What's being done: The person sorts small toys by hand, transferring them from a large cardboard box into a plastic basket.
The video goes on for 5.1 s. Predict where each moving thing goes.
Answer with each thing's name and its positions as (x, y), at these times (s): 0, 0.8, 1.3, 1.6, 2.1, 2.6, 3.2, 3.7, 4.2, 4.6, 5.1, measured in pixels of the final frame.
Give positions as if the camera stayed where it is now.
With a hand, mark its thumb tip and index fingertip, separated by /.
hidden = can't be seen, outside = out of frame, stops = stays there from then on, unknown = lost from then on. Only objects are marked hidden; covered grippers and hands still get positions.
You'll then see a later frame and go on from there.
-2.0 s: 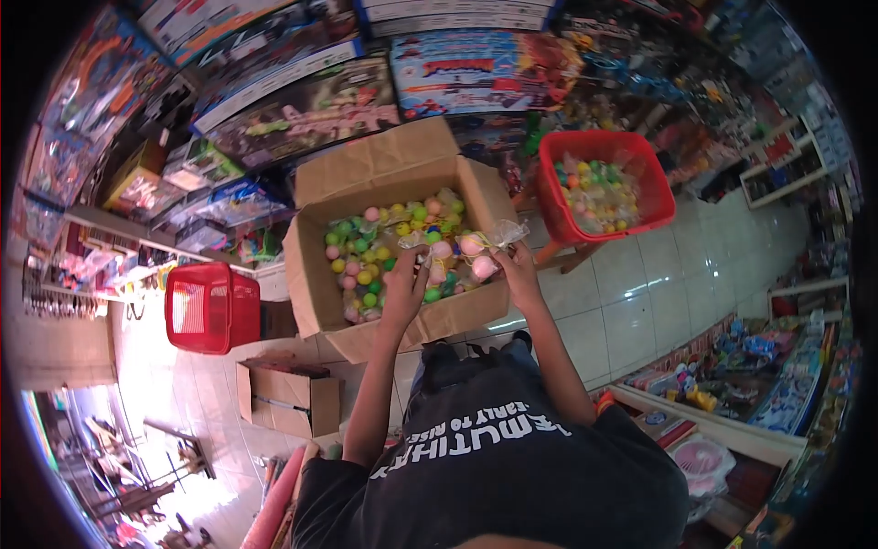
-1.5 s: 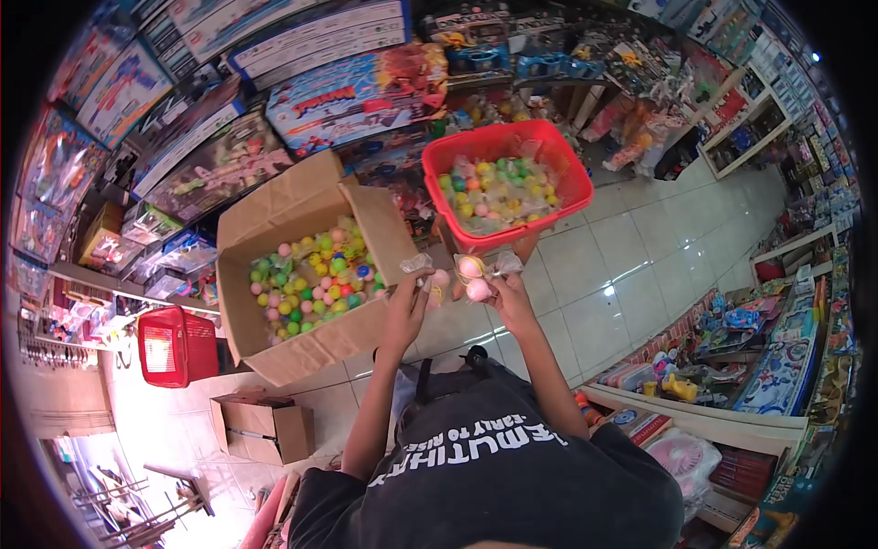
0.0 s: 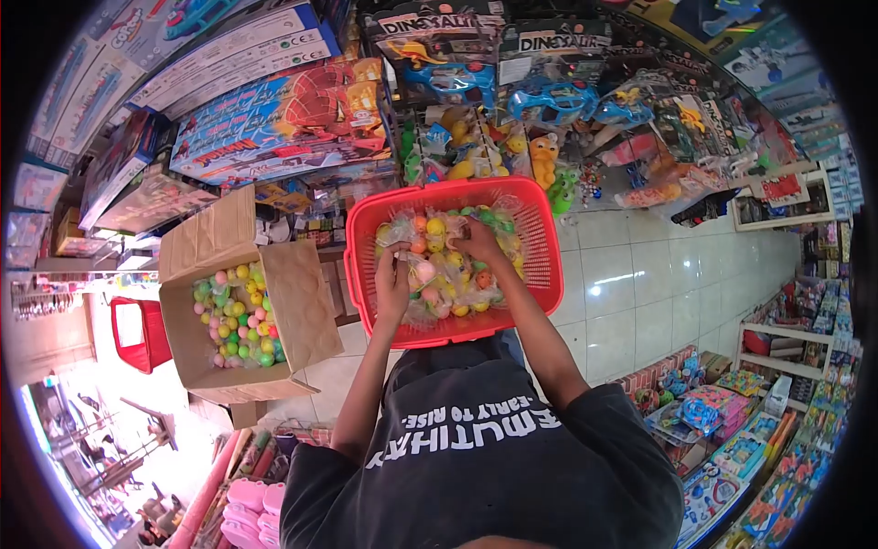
clear bag of pink balls: (421, 272) (472, 264) (488, 276) (484, 284) hidden hidden hidden hidden hidden hidden hidden
left hand: (402, 257)/(408, 249) (459, 251)/(465, 236) (485, 275)/(489, 253) (475, 287)/(481, 274) (476, 292)/(479, 282) (477, 295)/(478, 284) (489, 329)/(484, 314) (443, 389)/(438, 387) (399, 426)/(400, 423) (354, 436)/(356, 432) (235, 414)/(233, 408)
right hand: (453, 241)/(457, 223) (485, 263)/(478, 241) (501, 276)/(506, 267) (496, 296)/(492, 281) (492, 296)/(487, 277) (491, 297)/(489, 284) (524, 319)/(518, 303) (493, 362)/(491, 361) (449, 366)/(452, 365) (357, 411)/(361, 406) (242, 376)/(244, 375)

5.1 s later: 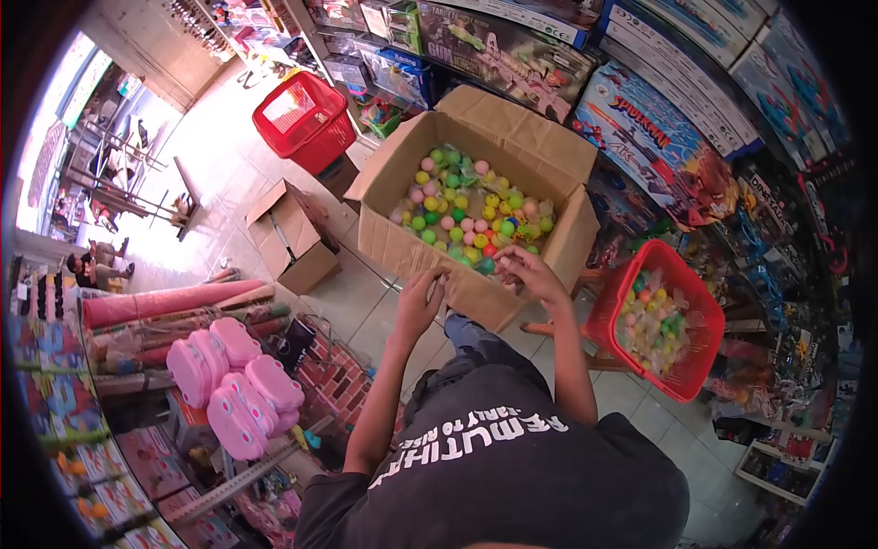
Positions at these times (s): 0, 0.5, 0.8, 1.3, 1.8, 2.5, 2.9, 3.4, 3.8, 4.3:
clear bag of yellow balls: hidden hidden hidden hidden (481, 215) (481, 207) (480, 209) (480, 201) (481, 207) (541, 268)
clear bag of lime-yellow balls: hidden hidden hidden hidden hidden (541, 208) (539, 217) (521, 202) (506, 208) (574, 270)
left hand: (442, 280)/(444, 272) (470, 236)/(472, 227) (475, 233)/(474, 226) (476, 227)/(480, 222) (491, 227)/(497, 212) (481, 209)/(488, 201) (479, 210)/(487, 201) (492, 191)/(499, 200) (498, 195)/(513, 199) (561, 263)/(575, 255)
right hand: (504, 259)/(497, 260) (500, 249)/(508, 239) (501, 254)/(508, 242) (510, 243)/(516, 230) (503, 225)/(506, 220) (528, 207)/(537, 197) (540, 215)/(546, 209) (536, 206)/(538, 203) (531, 214)/(526, 210) (620, 294)/(611, 272)

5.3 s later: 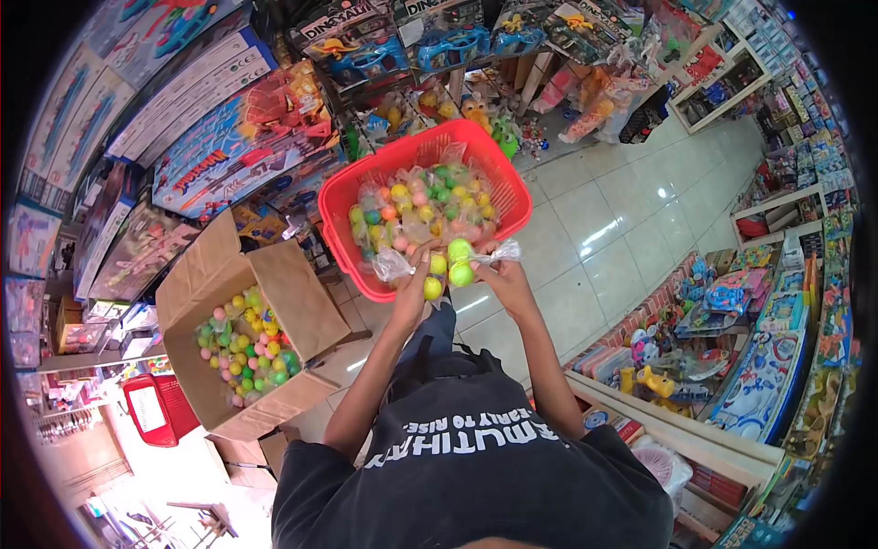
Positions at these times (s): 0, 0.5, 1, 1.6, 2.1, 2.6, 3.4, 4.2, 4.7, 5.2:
clear bag of yellow balls: (432, 276) (399, 203) (403, 197) (420, 182) (431, 167) (423, 185) (421, 177) hidden hidden hidden
clear bag of lime-yellow balls: (462, 262) (445, 194) (449, 208) hidden hidden hidden hidden hidden hidden hidden
left hand: (426, 255)/(438, 245) (392, 191)/(397, 188) (400, 193)/(402, 183) (433, 180)/(427, 166) (415, 185)/(414, 170) (415, 201)/(413, 180) (416, 198)/(411, 174) (459, 318)/(460, 314) (426, 396)/(425, 393) (380, 434)/(381, 431)
right hand: (473, 266)/(478, 259) (451, 195)/(450, 182) (446, 215)/(446, 204) (444, 190)/(438, 171) (443, 164)/(448, 159) (429, 191)/(433, 179) (441, 190)/(438, 172) (496, 297)/(490, 298) (480, 337)/(481, 336) (411, 378)/(414, 375)

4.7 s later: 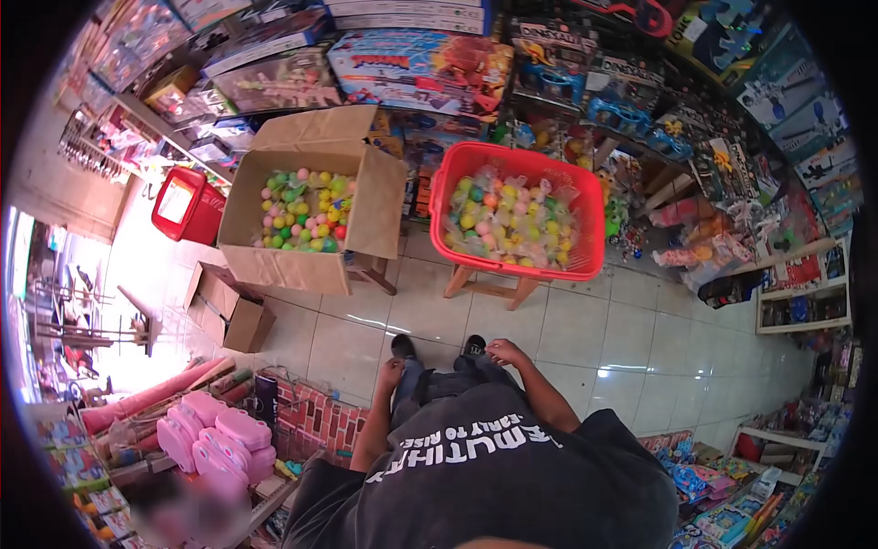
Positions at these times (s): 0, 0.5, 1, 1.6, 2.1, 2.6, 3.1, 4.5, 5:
bagged yellow spotted toy: hidden hidden hidden hidden (279, 213) (269, 207) (266, 208) (275, 231) (325, 256)
bagged green toy: hidden hidden hidden hidden hidden hidden hidden (265, 206) (327, 240)
left hand: (405, 362)/(405, 360) (343, 362)/(346, 361) (267, 311)/(270, 305) (267, 216)/(269, 208) (275, 222)/(276, 214) (273, 214)/(272, 200) (271, 209)/(264, 204) (268, 220)/(287, 207) (324, 244)/(348, 231)
right hand: (484, 349)/(485, 350) (406, 338)/(410, 339) (278, 298)/(280, 297) (293, 210)/(298, 201) (290, 210)/(295, 204) (282, 205)/(284, 200) (304, 196)/(301, 179) (285, 215)/(288, 205) (341, 255)/(348, 237)

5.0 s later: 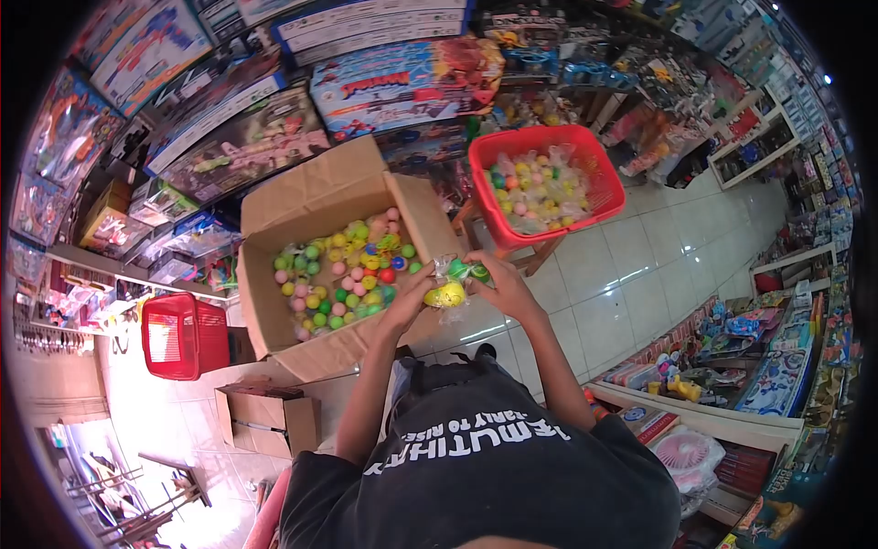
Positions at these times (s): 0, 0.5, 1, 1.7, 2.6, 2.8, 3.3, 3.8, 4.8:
bagged yellow spotted toy: (444, 294) (560, 281) (583, 232) (561, 162) (585, 169) (582, 177) (572, 178) (568, 179) (577, 171)
bagged green toy: (466, 270) (582, 279) (620, 234) (587, 205) stops
left hand: (441, 281)/(450, 259) (555, 270)/(561, 261) (575, 224)/(579, 221) (549, 162)/(546, 162) (579, 162)/(567, 158) (574, 172)/(569, 162) (567, 190)/(564, 184) (561, 196)/(561, 172) (566, 189)/(568, 171)
right hand: (471, 281)/(471, 260) (587, 280)/(590, 275) (628, 222)/(623, 228) (584, 202)/(587, 201) (583, 215)/(579, 215) (579, 211)/(575, 202) (576, 197)/(572, 181) (574, 201)/(565, 178) (588, 207)/(583, 197)

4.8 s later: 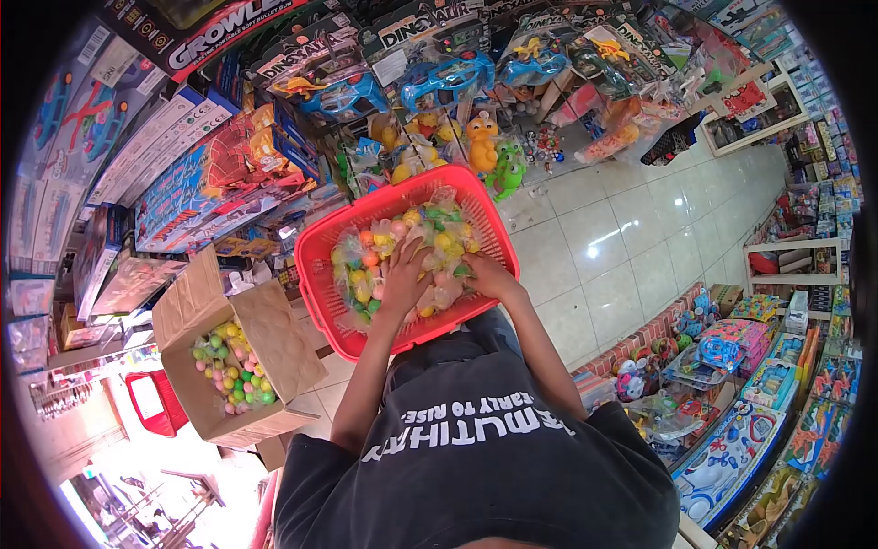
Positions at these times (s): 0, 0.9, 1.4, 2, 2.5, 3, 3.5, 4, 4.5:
left hand: (427, 274)/(428, 249) (438, 378)/(435, 373) (394, 419)/(397, 419) (321, 452)/(321, 446) (210, 432)/(206, 426) (222, 375)/(219, 366) (215, 374)/(206, 355) (213, 372)/(211, 362) (199, 371)/(202, 365)
right hand: (469, 282)/(466, 266) (477, 353)/(480, 353) (446, 368)/(449, 366) (326, 446)/(328, 440) (229, 399)/(227, 393) (234, 343)/(225, 335) (224, 357)/(221, 349) (224, 352)/(226, 345) (212, 353)/(204, 339)

